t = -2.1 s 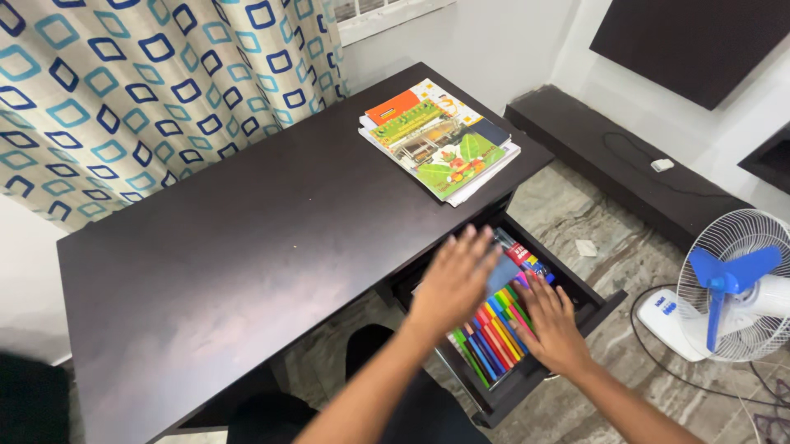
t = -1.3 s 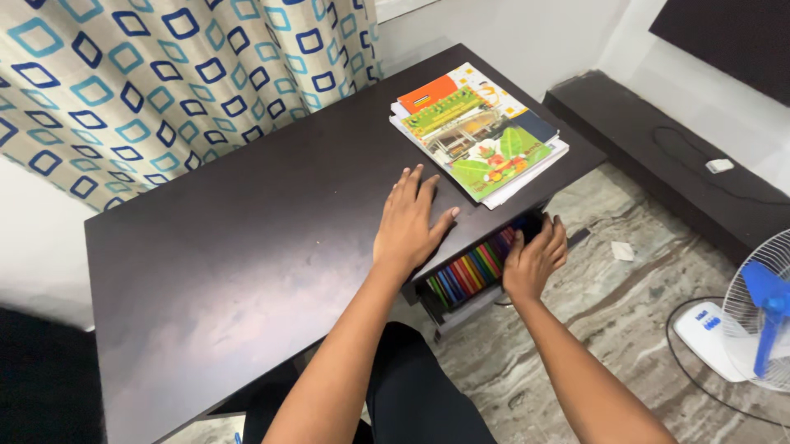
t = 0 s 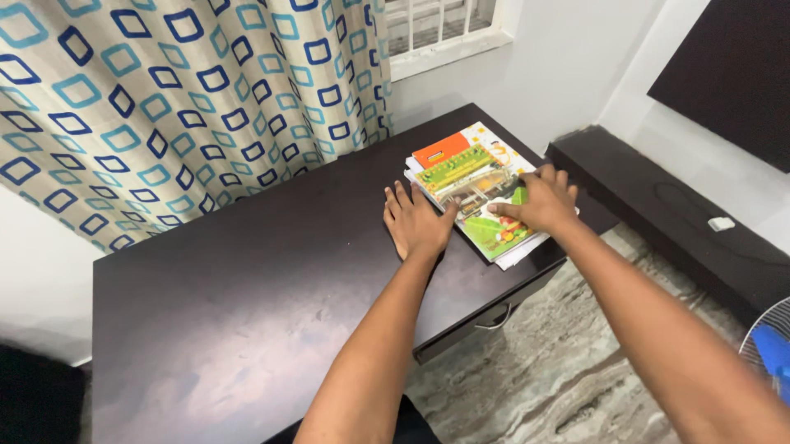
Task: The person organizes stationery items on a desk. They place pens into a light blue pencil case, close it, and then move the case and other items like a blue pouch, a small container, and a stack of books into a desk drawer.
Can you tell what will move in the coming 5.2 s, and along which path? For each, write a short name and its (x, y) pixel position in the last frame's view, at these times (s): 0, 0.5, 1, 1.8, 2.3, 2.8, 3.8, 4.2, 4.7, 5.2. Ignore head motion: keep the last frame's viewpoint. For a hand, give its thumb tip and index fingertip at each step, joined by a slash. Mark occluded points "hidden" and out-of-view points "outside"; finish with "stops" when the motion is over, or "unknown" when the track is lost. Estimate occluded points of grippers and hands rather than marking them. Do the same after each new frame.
green illustrated booklet: (479, 201) (481, 204) (596, 266) (503, 302) hidden hidden hidden hidden hidden hidden
orange and navy physics book: (473, 170) (473, 170) (473, 170) (473, 170) (473, 170) (473, 170) (497, 177) (538, 189) (637, 381) (512, 300)
left hand: (458, 202)/(411, 182) (461, 208)/(417, 174) (576, 293)/(571, 278) (467, 314)/(477, 314) (533, 356)/(534, 355) (487, 228)/(485, 216) (503, 203)/(457, 184) (509, 212)/(469, 197) (609, 403)/(597, 374) (479, 335)/(494, 338)
right hand: (490, 215)/(523, 179) (506, 191)/(517, 178) (652, 263)/(650, 245) (526, 291)/(520, 285) (476, 247)/(475, 241) (570, 296)/(581, 300) (545, 183)/(558, 174) (603, 206)/(599, 203) (704, 388)/(695, 390) (535, 279)/(534, 279)

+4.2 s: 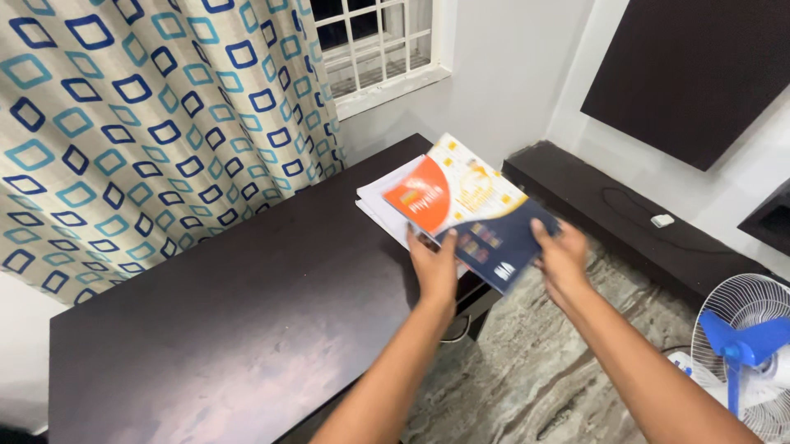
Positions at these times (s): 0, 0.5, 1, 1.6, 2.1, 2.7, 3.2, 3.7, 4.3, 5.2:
orange and navy physics book: (472, 212) (583, 381) (469, 317) hidden hidden hidden hidden hidden hidden hidden
printed paper booklet with gray header: hidden (436, 213) (436, 213) (436, 213) (435, 211) (430, 211) (437, 174) (553, 227) (599, 351) (457, 307)
left hand: (452, 234)/(418, 223) (561, 405)/(551, 379) (439, 352)/(455, 354) (462, 324)/(467, 316) (431, 275)/(416, 248) (431, 276)/(416, 252) (426, 247)/(403, 211) (513, 204)/(510, 199) (544, 341)/(534, 340) (438, 357)/(443, 356)
right hand: (535, 223)/(533, 219) (648, 383)/(642, 385) (492, 294)/(491, 294) (467, 277)/(463, 267) (496, 209)/(510, 201) (476, 197)/(488, 190) (487, 168)/(485, 163) (536, 143)/(530, 131) (713, 385)/(669, 366) (468, 280)/(463, 275)

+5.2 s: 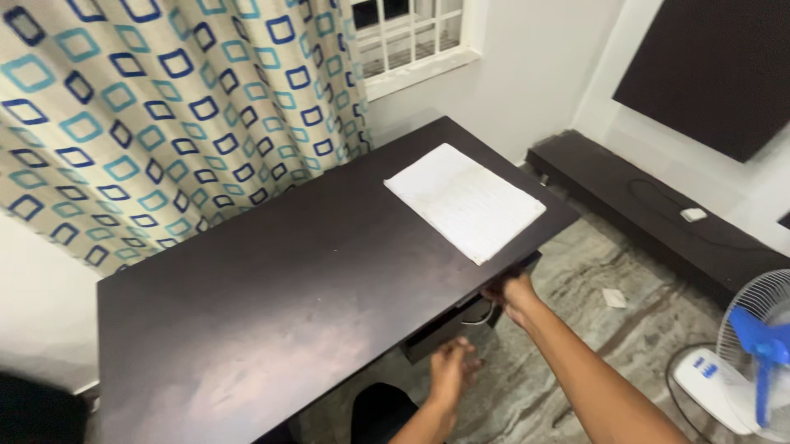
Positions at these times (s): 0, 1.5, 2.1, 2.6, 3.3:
white spiral notebook: (464, 202) (581, 226) (557, 362) (515, 322) hidden
left hand: (461, 340)/(466, 340) (540, 214)/(544, 209) (513, 318)/(521, 313) (464, 317)/(455, 315) (369, 220)/(375, 203)
right hand: (492, 267)/(487, 262) (609, 280)/(605, 237) (595, 390)/(568, 393) (538, 300)/(534, 290) (508, 267)/(504, 263)

